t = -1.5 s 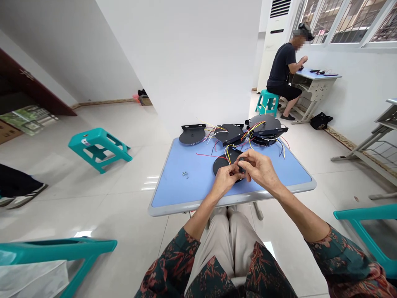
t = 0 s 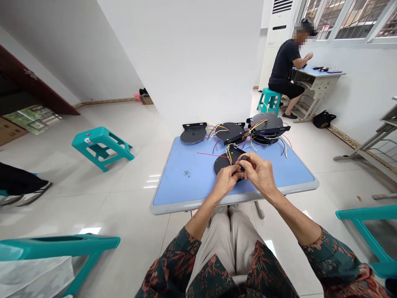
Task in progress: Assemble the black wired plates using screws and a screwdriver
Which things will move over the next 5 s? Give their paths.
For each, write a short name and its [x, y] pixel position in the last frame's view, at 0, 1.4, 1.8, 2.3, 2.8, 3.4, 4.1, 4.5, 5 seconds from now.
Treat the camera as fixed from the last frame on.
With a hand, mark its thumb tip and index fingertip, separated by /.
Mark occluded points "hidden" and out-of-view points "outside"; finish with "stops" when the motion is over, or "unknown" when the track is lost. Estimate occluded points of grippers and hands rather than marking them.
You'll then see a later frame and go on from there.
black-handled screwdriver: [243, 161] [245, 162] [255, 142] [257, 145] [258, 148] [229, 154] [223, 153] stops
left hand: [242, 173]/[241, 178] [243, 174]/[243, 175] [229, 167]/[233, 168] [184, 175]/[188, 174] [190, 174]/[194, 175] [214, 172]/[216, 173] [217, 173]/[216, 163] stops
right hand: [240, 160]/[239, 162] [246, 157]/[243, 159] [264, 128]/[262, 133] [266, 135]/[262, 137] [266, 136]/[262, 140] [236, 143]/[234, 143] [228, 148]/[225, 148] [228, 150]/[225, 149] [226, 153]/[221, 153]

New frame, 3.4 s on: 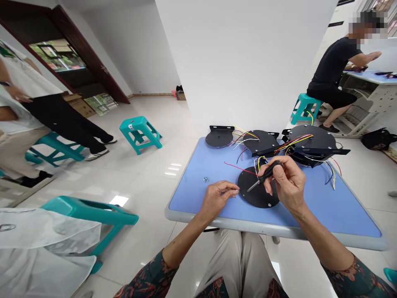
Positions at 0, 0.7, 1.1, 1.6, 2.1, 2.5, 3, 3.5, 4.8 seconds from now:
black-handled screwdriver: [264, 177] [255, 174] [256, 174] [254, 176] [253, 176] [253, 176] [252, 176] [249, 179] [249, 177]
left hand: [237, 189]/[239, 190] [241, 192]/[243, 181] [242, 192]/[243, 182] [242, 192]/[245, 183] [240, 191]/[246, 189] [240, 193]/[247, 190] [240, 193]/[247, 190] [247, 193]/[245, 194] [247, 191]/[246, 193]
right hand: [276, 166]/[272, 165] [263, 169]/[259, 167] [263, 171]/[259, 169] [260, 175]/[253, 173] [255, 174]/[249, 174] [255, 174]/[250, 174] [253, 175]/[248, 175] [246, 178]/[243, 178] [241, 173]/[245, 172]

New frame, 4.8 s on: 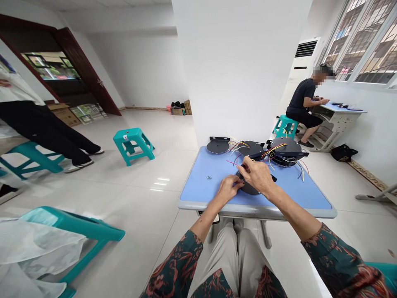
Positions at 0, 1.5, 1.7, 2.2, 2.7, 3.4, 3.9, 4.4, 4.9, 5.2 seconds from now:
left hand: [242, 185]/[241, 186] [240, 184]/[242, 185] [240, 184]/[241, 187] [240, 184]/[241, 186] [241, 184]/[242, 186] [240, 183]/[242, 187] [241, 184]/[242, 185] [241, 183]/[241, 187] [243, 187]/[242, 183] [246, 197]/[245, 177]
right hand: [238, 167]/[240, 167] [236, 173]/[239, 171] [240, 170]/[236, 171] [238, 171]/[236, 171] [240, 172]/[236, 169] [238, 172]/[235, 170] [239, 170]/[240, 171] [241, 169]/[238, 169] [242, 171]/[246, 169] [246, 173]/[245, 170]

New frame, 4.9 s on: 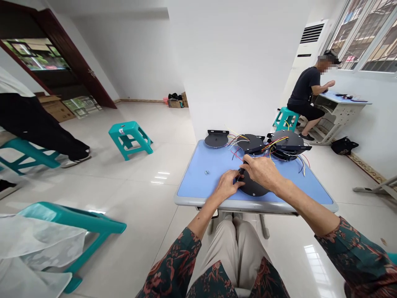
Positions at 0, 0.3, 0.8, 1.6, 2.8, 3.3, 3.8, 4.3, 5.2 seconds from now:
black round wired plate: [253, 185] [253, 184] [249, 185] [257, 178] [256, 178] [256, 178] [256, 178] [259, 177] [260, 173]
black-handled screwdriver: [241, 171] [243, 170] [241, 173] [296, 169] [291, 176] [284, 185] [281, 174] [274, 167] [266, 160]
small silver screw: hidden hidden hidden hidden hidden [234, 165] [242, 163] [245, 167] [250, 168]
left hand: [243, 182]/[242, 178] [245, 192]/[244, 172] [244, 190]/[244, 176] [245, 184]/[244, 172] [209, 172]/[212, 174] [233, 166]/[234, 166] [243, 163]/[243, 163] [244, 166]/[245, 166] [249, 168]/[251, 168]
right hand: [242, 165]/[246, 164] [246, 168]/[245, 165] [241, 167]/[245, 167] [301, 168]/[297, 173] [299, 173]/[291, 178] [296, 181]/[287, 186] [293, 169]/[288, 174] [284, 162]/[278, 167] [275, 153]/[272, 160]

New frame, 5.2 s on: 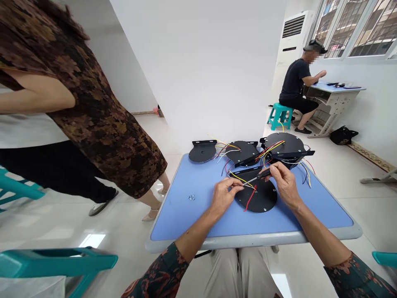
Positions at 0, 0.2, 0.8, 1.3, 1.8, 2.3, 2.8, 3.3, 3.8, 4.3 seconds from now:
black-handled screwdriver: [261, 175] [260, 176] [259, 176] [259, 176] [259, 177] [259, 178] [259, 178] [256, 181] [255, 185] [252, 186]
left hand: [242, 186]/[244, 186] [242, 186]/[243, 182] [241, 185]/[243, 182] [241, 185]/[243, 184] [240, 185]/[241, 182] [239, 185]/[241, 182] [240, 186]/[243, 183] [239, 193]/[247, 192] [239, 197]/[246, 194] [234, 200]/[246, 195]
right hand: [270, 166]/[268, 174] [268, 168]/[267, 175] [267, 170]/[263, 174] [266, 173]/[261, 173] [268, 174]/[263, 173] [267, 177]/[261, 175] [262, 178]/[258, 176] [257, 177]/[257, 177] [255, 181]/[254, 181] [251, 184]/[251, 183]

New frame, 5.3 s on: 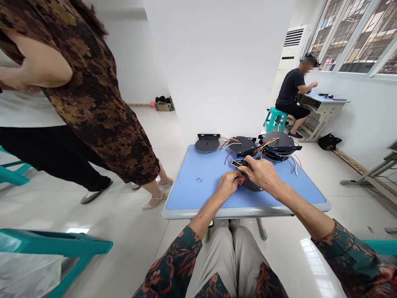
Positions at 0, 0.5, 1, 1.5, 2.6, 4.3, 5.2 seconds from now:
left hand: [241, 179]/[243, 181] [240, 179]/[241, 183] [241, 179]/[242, 183] [241, 180]/[243, 183] [244, 180]/[245, 180] [252, 189]/[249, 174] [253, 188]/[249, 176]

